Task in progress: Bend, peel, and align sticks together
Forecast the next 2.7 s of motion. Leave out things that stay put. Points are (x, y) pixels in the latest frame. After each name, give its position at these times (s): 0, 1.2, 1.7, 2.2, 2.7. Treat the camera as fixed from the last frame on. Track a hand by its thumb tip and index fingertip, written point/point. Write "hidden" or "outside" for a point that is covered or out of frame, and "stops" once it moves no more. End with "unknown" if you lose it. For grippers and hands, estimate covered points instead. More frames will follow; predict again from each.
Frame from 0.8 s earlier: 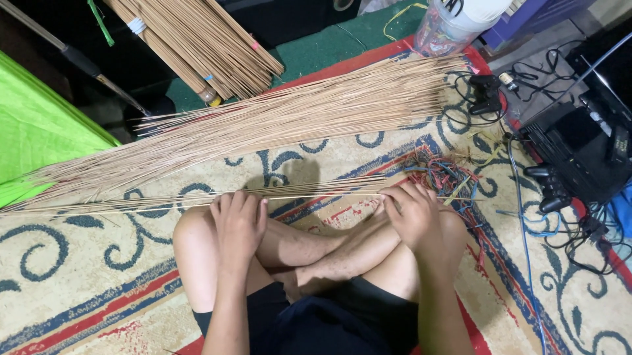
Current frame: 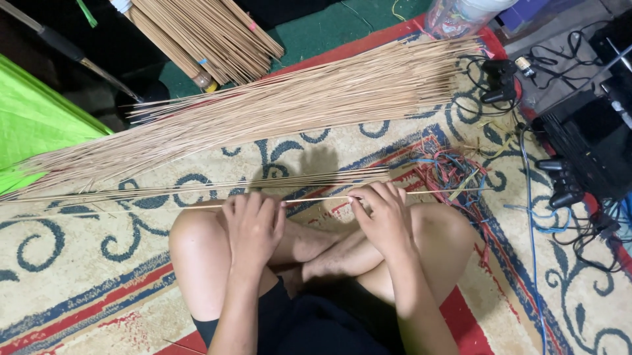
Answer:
single thin stick: (291, 201) (289, 184) (289, 187) hidden hidden
left hand: (281, 205)/(272, 214) (264, 188)/(257, 193) (275, 193)/(269, 192) (261, 178)/(255, 175) (255, 178)/(251, 180)
right hand: (351, 201)/(350, 196) (365, 188)/(365, 188) (356, 189)/(355, 187) (363, 178)/(366, 177) (352, 178)/(353, 177)

